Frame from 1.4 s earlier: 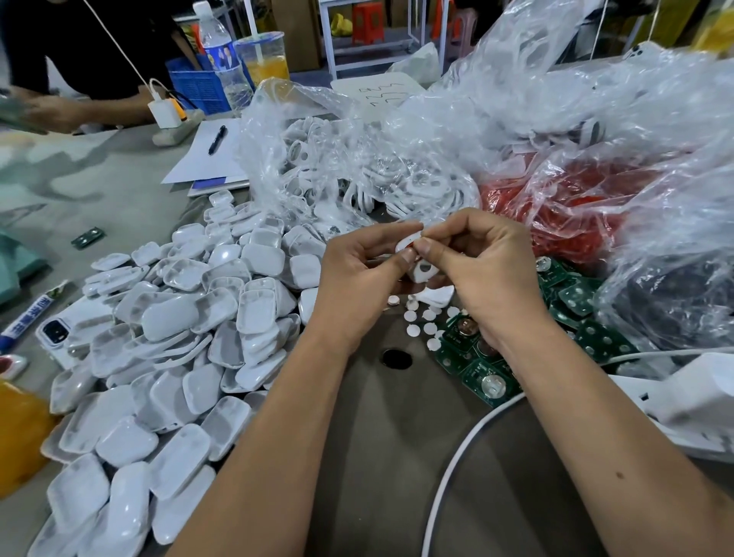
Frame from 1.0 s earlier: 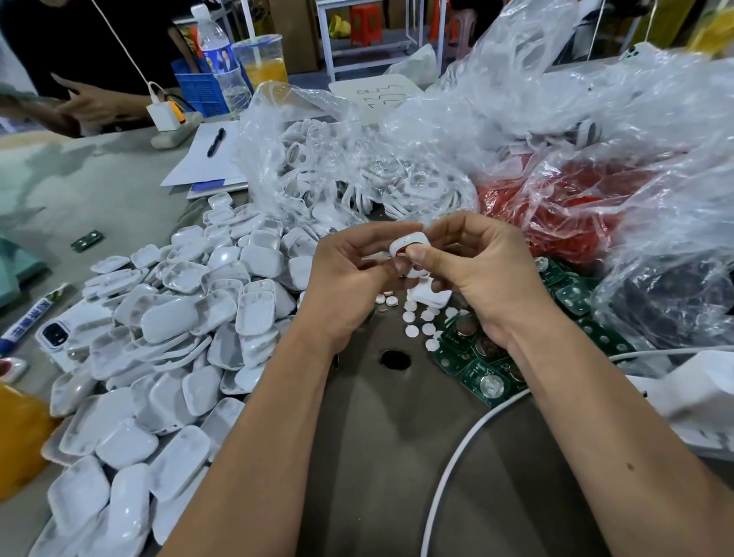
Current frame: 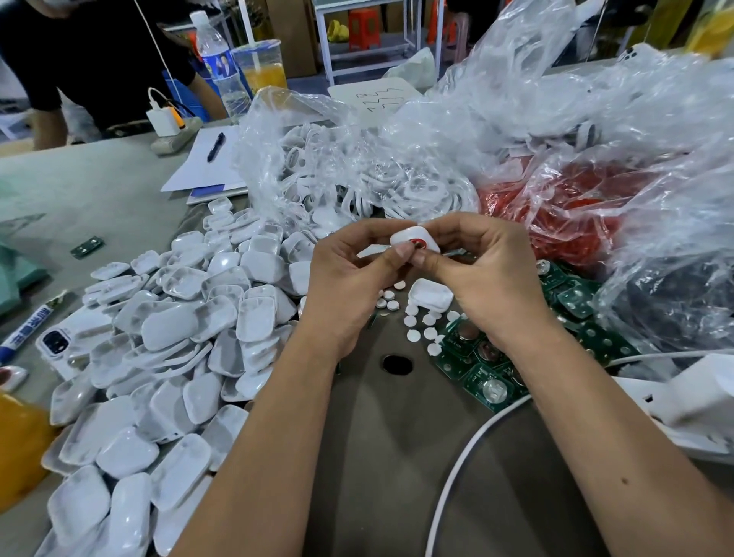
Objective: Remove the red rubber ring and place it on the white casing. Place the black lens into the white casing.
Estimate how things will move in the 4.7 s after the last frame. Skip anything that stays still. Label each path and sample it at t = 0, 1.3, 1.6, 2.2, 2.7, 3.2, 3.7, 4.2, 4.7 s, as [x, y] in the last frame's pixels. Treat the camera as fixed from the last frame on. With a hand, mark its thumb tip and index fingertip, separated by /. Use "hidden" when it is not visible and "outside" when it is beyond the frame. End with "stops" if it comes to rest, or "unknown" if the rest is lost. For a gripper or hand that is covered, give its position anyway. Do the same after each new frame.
white casing with holes and loop: [414, 240] [417, 261] [423, 265] [350, 241] [355, 250] [364, 250] [373, 244] [401, 249] [407, 258]
red rubber ring: [417, 245] [410, 256] [422, 266] [387, 257] [359, 250] [364, 245] [375, 235] [412, 249] [418, 262]
black oval lens: [397, 365] [397, 365] [397, 365] [395, 361] [416, 257] [417, 247] [417, 251] [416, 251] [418, 263]
left hand: [407, 247]/[408, 235] [397, 251]/[403, 250] [417, 278]/[411, 266] [362, 249]/[366, 216] [366, 254]/[376, 214] [374, 250]/[389, 235] [380, 245]/[389, 223] [401, 256]/[403, 228] [411, 268]/[413, 238]
right hand: [407, 255]/[415, 235] [419, 248]/[410, 240] [422, 242]/[432, 233] [387, 383]/[386, 357] [417, 260]/[415, 251] [413, 259]/[418, 240] [424, 260]/[418, 244] [422, 251]/[415, 237] [418, 263]/[416, 239]

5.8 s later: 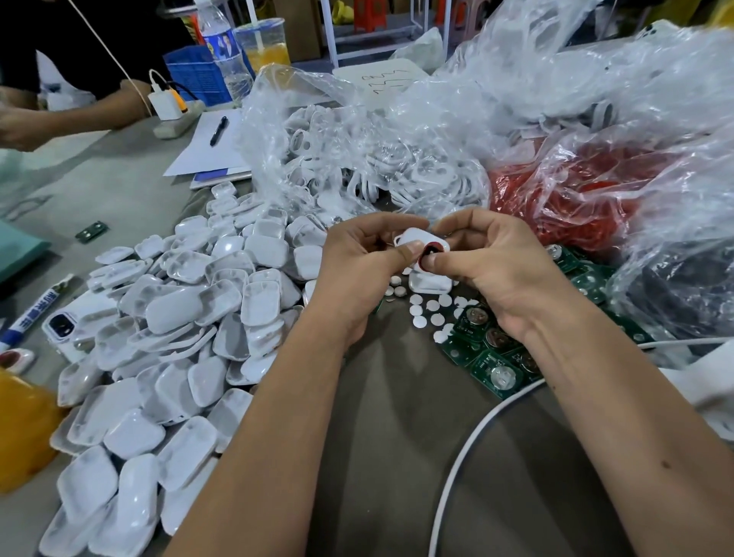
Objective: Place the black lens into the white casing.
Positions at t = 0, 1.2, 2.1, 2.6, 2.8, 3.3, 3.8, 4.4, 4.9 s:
white casing with holes and loop: [422, 248] [420, 232] [416, 216] [400, 228] [394, 227] [375, 223] [382, 235] [394, 233] [404, 237]
red rubber ring: [431, 254] [433, 235] hidden hidden hidden hidden hidden hidden hidden
black oval lens: [431, 255] [433, 236] hidden hidden hidden [377, 230] [387, 247] [395, 245] [397, 246]
left hand: [416, 252]/[424, 228] [435, 254]/[420, 234] [422, 215]/[431, 232] [404, 229]/[413, 229] [398, 226]/[404, 222] [367, 231]/[382, 209] [387, 248]/[391, 215] [392, 248]/[403, 206] [398, 254]/[413, 207]
right hand: [419, 266]/[432, 234] [429, 238]/[436, 225] [423, 231]/[432, 203] [409, 243]/[413, 218] [415, 233]/[413, 202] [408, 333]/[409, 327] [409, 279]/[420, 274] [425, 238]/[430, 228] [433, 236]/[433, 229]

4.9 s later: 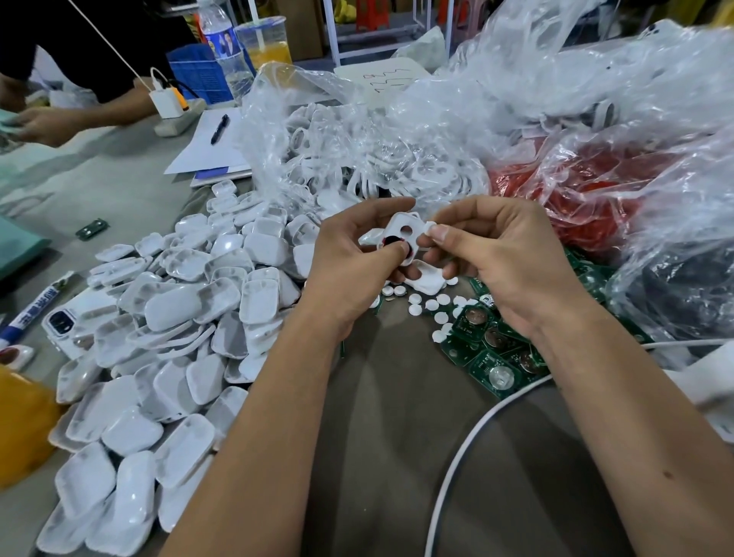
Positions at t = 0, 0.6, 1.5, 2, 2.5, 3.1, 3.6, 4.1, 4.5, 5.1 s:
white casing with holes and loop: [403, 235] [412, 245] [413, 243] [420, 246] [419, 271] [407, 339] stops
black oval lens: [396, 245] [406, 251] [410, 251] [414, 253] [416, 279] [408, 349] stops
small white round button: [429, 227] [423, 237] [422, 235] [429, 238] [427, 258] [408, 328] stops
left hand: [397, 252]/[412, 206] [412, 258]/[417, 227] [416, 257]/[423, 228] [420, 260]/[429, 231] [397, 201]/[417, 234] [364, 199]/[382, 219] [375, 213]/[386, 228] [383, 220]/[389, 232] [382, 230]/[386, 243] [387, 317]/[399, 303]
right hand: [432, 235]/[432, 228] [426, 239]/[426, 233] [427, 240]/[427, 235] [427, 245]/[440, 230] [426, 267]/[435, 253] [400, 332]/[399, 313] [395, 351]/[402, 324] [393, 337]/[410, 321] [396, 333]/[412, 312] [399, 337]/[416, 320]

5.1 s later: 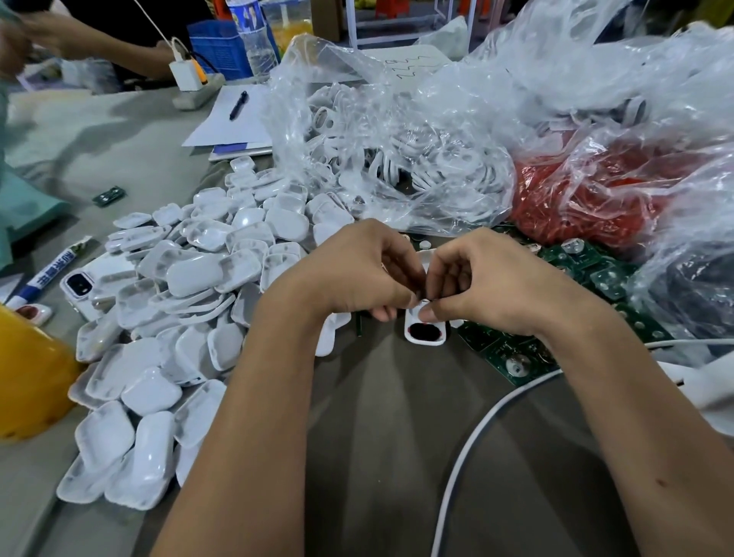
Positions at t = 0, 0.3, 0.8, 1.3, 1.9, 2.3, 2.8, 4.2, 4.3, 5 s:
white casing with holes and loop: [425, 324] [426, 327] [428, 330] [445, 334] [445, 334] [445, 334] [445, 334] [460, 320] [461, 321] [457, 328]
black oval lens: [425, 332] [426, 334] [428, 339] [447, 343] [447, 343] [447, 343] [447, 343] [469, 320] [471, 324] [467, 326]
small white round button: [423, 311] [428, 314] [435, 319] [443, 324] [443, 324] [443, 324] [443, 324] [449, 319] [450, 323] [446, 329]
green circuit board: hidden hidden hidden hidden [446, 239] [454, 236] [479, 216] [497, 236] [494, 243] hidden
left hand: [406, 299]/[418, 287] [418, 298]/[421, 290] [431, 316]/[422, 301] [443, 298]/[430, 285] [435, 248]/[439, 236] [438, 247]/[438, 235] [420, 351]/[472, 303] [473, 293]/[461, 290] [479, 307]/[465, 298] [486, 289]/[460, 285]
right hand: [416, 320]/[435, 304] [415, 308]/[438, 300] [457, 338]/[471, 316] [459, 249]/[485, 244] [452, 236]/[457, 221] [450, 247]/[453, 220] [474, 221]/[469, 200] [476, 240]/[471, 235] [461, 243]/[475, 243] [464, 197]/[480, 212]

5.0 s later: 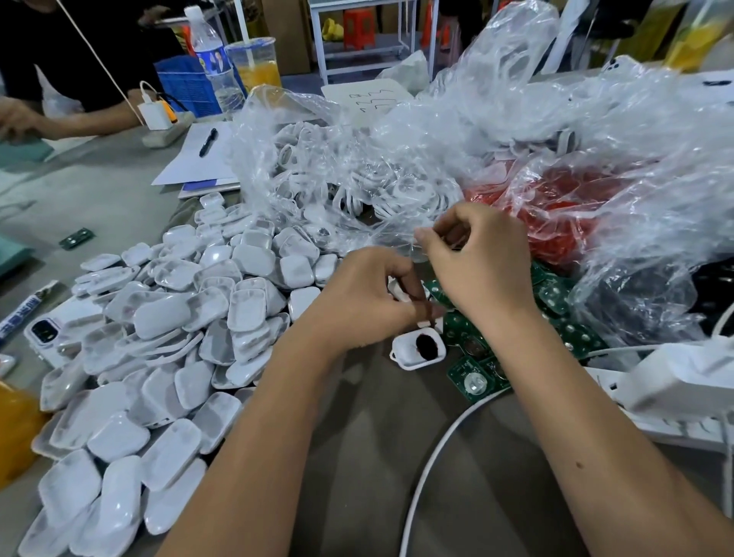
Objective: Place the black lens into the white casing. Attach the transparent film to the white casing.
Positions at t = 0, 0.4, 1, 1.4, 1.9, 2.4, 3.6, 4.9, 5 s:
white casing with holes and loop: [417, 348] [417, 348] [417, 348] [417, 348] [417, 348] [417, 348] [406, 274] [416, 257] [414, 257]
black oval lens: [427, 347] [427, 347] [427, 347] [427, 347] [427, 347] [427, 347] [414, 271] hidden hidden
transparent film piece: hidden hidden hidden [396, 243] [410, 248] [420, 250] [408, 265] [416, 254] [414, 255]
left hand: [442, 310]/[418, 308] [441, 189]/[429, 207] [428, 182]/[415, 206] [399, 254]/[400, 267] [397, 261]/[395, 254] [419, 290]/[402, 287] [419, 293]/[403, 252] [408, 255]/[400, 247] [406, 259]/[399, 252]
right hand: [417, 227]/[432, 239] [489, 159]/[483, 153] [481, 99]/[482, 80] [404, 240]/[418, 239] [425, 231]/[426, 244] [425, 252]/[432, 243] [413, 252]/[429, 255] [419, 252]/[439, 253] [418, 255]/[438, 255]

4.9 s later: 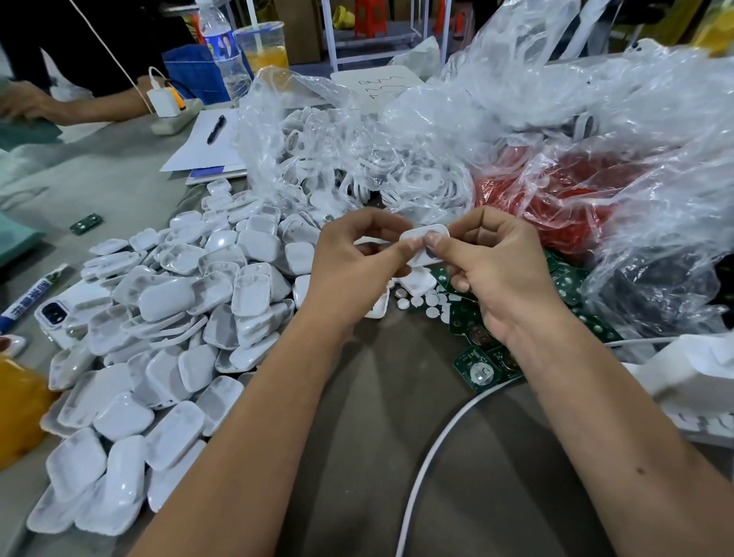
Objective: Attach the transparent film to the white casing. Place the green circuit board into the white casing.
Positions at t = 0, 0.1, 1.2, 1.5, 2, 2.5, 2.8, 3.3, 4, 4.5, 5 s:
white casing with holes and loop: [423, 243] [421, 244] [423, 218] [413, 212] [412, 216] [395, 210] [399, 209] [382, 205] [417, 219] [429, 225] [435, 231]
black oval lens: hidden hidden [432, 221] [425, 219] [413, 216] [402, 214] [409, 212] [391, 207] [426, 215] [433, 221] hidden
green circuit board: hidden hidden hidden hidden hidden [452, 285] [469, 245] [458, 234] [453, 202] [454, 208] [442, 220]
transparent film piece: [423, 241] [422, 242] [424, 218] [414, 211] [413, 216] [396, 210] [401, 209] [383, 205] [417, 218] [426, 225] [428, 235]
left hand: [415, 242]/[406, 233] [413, 246]/[406, 239] [414, 234]/[422, 204] [405, 220]/[417, 207] [400, 217]/[422, 206] [379, 210]/[401, 202] [400, 224]/[408, 191] [392, 221]/[389, 187] [426, 250]/[414, 208] [436, 255]/[412, 219] [446, 262]/[418, 224]
right hand: [426, 239]/[447, 240] [425, 242]/[446, 242] [413, 239]/[432, 210] [417, 219]/[427, 195] [464, 184]/[432, 197] [439, 287]/[458, 279] [460, 218]/[469, 229] [458, 229]/[445, 210] [462, 200]/[467, 190] [464, 192]/[476, 203] [451, 199]/[459, 212]

